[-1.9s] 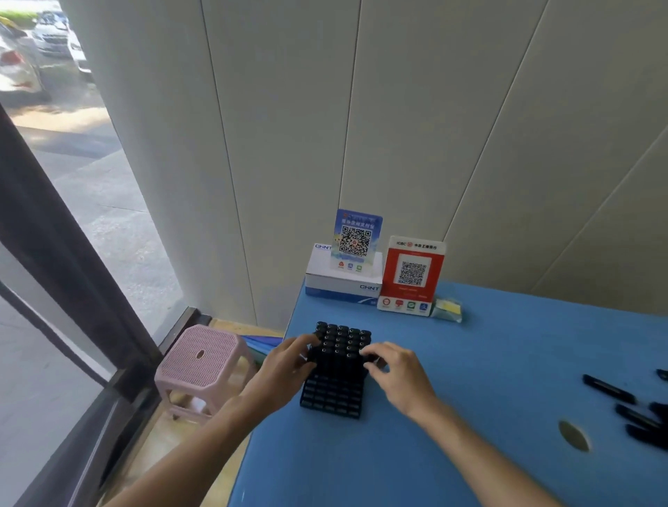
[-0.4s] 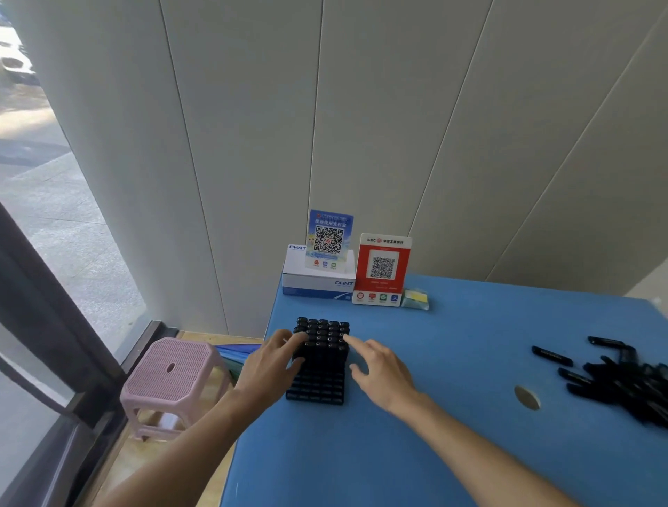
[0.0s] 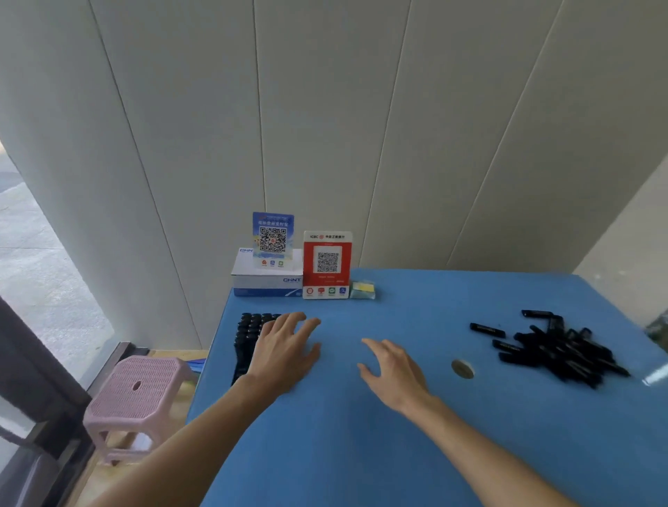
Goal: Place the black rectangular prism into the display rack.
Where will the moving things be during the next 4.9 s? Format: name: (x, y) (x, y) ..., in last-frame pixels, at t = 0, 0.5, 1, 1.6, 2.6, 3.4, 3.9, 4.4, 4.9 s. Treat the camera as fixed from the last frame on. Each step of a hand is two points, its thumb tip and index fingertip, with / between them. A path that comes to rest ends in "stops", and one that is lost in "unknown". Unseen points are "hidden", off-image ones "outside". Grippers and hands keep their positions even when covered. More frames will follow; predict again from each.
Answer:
black rectangular lighter: hidden hidden (591, 372) (591, 372) (627, 382) outside outside (457, 465) (327, 398)
black rectangular lighter: (614, 368) (614, 368) (614, 368) (614, 368) (653, 367) outside (614, 479) (486, 416) (382, 362)
left hand: (317, 350)/(315, 325) (506, 424)/(492, 397) (570, 410)/(558, 389) (574, 377)/(575, 360) (591, 398)/(604, 387) (654, 460)/(653, 422) outside/(553, 481) (437, 466)/(435, 426) (320, 406)/(317, 371)
right hand: (360, 357)/(364, 332) (600, 436)/(594, 404) outside/(666, 418) (643, 368)/(636, 359) (654, 374)/(655, 369) outside (605, 474)/(594, 456) (481, 409)/(473, 392) (381, 359)/(379, 349)

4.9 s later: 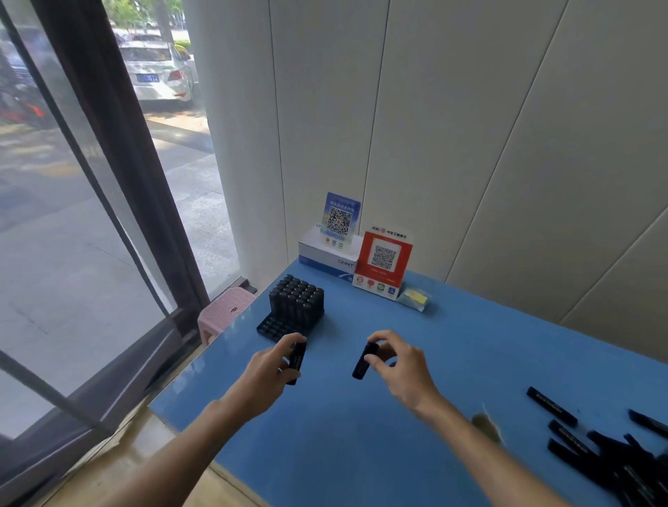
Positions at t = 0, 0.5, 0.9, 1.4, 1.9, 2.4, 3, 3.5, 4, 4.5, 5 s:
black rectangular lighter: (295, 361) (267, 296) (264, 293) (266, 292) (271, 292) (268, 293) hidden hidden hidden hidden hidden
black rectangular lighter: (365, 360) (309, 314) (303, 313) (301, 311) (304, 311) (300, 310) hidden hidden hidden hidden hidden
left hand: (296, 369)/(305, 339) (273, 311)/(279, 291) (273, 303)/(278, 291) (276, 304)/(279, 294) (280, 303)/(286, 296) (277, 304)/(279, 299) (287, 332)/(295, 310) (384, 430)/(386, 402) outside/(526, 506) outside/(639, 500) outside
right hand: (367, 357)/(368, 346) (309, 316)/(308, 308) (299, 317)/(299, 309) (297, 314)/(298, 306) (303, 314)/(303, 307) (298, 309)/(301, 303) (324, 339)/(340, 322) (470, 475)/(497, 447) outside outside outside

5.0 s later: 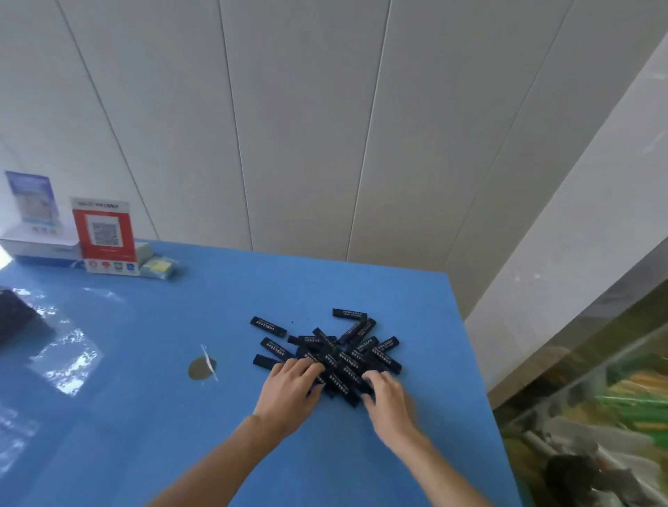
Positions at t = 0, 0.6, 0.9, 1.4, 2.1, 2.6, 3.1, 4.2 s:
black rectangular lighter: (323, 385) (343, 397) (349, 396) (323, 412) (112, 476) outside outside outside
black rectangular lighter: (356, 379) (390, 376) (405, 382) (374, 401) (159, 452) (45, 442) outside outside
left hand: (319, 398)/(322, 374) (329, 411)/(354, 401) (352, 414)/(363, 399) (337, 423)/(341, 398) (108, 491)/(101, 457) outside outside outside
right hand: (364, 389)/(363, 372) (400, 390)/(398, 376) (417, 392)/(410, 379) (393, 405)/(383, 398) (149, 459)/(144, 449) (15, 443)/(10, 425) outside outside

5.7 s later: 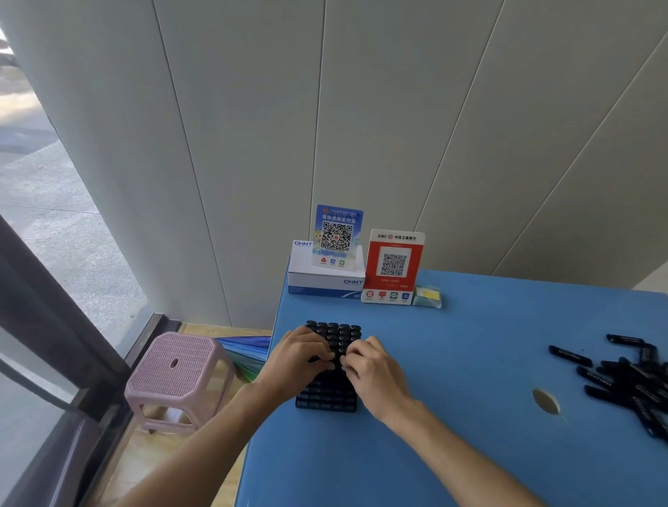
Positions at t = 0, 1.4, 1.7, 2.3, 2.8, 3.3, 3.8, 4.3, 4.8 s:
black rectangular lighter: (644, 416) (644, 416) (644, 416) (644, 416) (644, 416) (644, 416) (650, 426) outside outside
black rectangular lighter: (666, 430) (666, 430) (666, 430) (666, 430) (666, 430) (666, 428) outside outside outside
left hand: (331, 369)/(330, 360) (363, 395)/(366, 362) (458, 446)/(458, 408) outside (661, 490)/(666, 459) (662, 436)/(652, 423) (664, 442)/(661, 431) outside outside
right hand: (343, 371)/(345, 371) (407, 391)/(413, 361) (528, 437)/(532, 400) outside outside outside outside outside outside

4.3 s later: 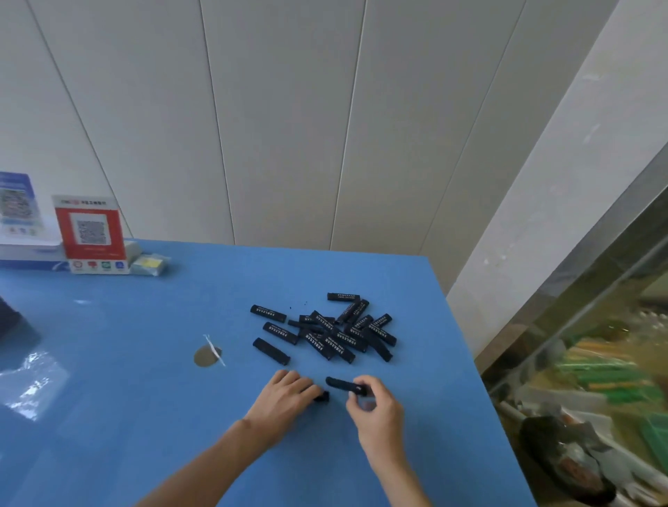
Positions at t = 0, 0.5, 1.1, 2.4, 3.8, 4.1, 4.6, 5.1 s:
black rectangular lighter: (318, 395) (271, 410) (18, 445) outside outside outside outside hidden
black rectangular lighter: (347, 386) (314, 397) (56, 426) outside outside outside outside outside
left hand: (292, 415)/(316, 398) (272, 418)/(280, 389) (18, 456)/(27, 425) outside outside outside outside outside
right hand: (351, 396)/(354, 383) (320, 398)/(315, 378) (73, 420)/(58, 401) outside outside outside outside outside

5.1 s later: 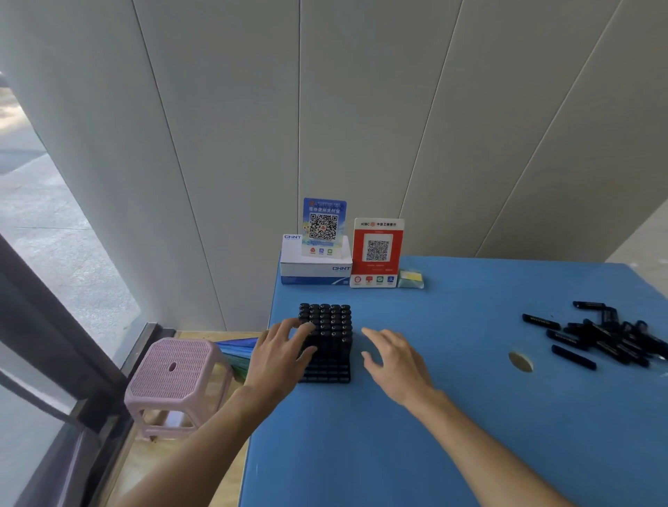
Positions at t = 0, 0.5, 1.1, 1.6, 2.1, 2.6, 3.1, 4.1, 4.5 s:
black rectangular lighter: (574, 358) (574, 358) (574, 358) (574, 358) (581, 359) (577, 362) (656, 376) (545, 448) (433, 454)
black rectangular lighter: hidden hidden (611, 351) (611, 351) (611, 351) (611, 359) outside (591, 416) (490, 411)
left hand: (312, 353)/(309, 330) (460, 400)/(459, 378) (572, 416)/(572, 399) (565, 377)/(571, 361) (576, 369)/(579, 359) (561, 379)/(577, 367) (655, 380)/(654, 356) (539, 445)/(546, 415) (428, 453)/(432, 419)
right hand: (365, 348)/(364, 323) (558, 404)/(557, 378) outside outside/(666, 377) (626, 359)/(620, 348) (625, 366)/(620, 357) outside (600, 410)/(599, 398) (498, 406)/(494, 393)

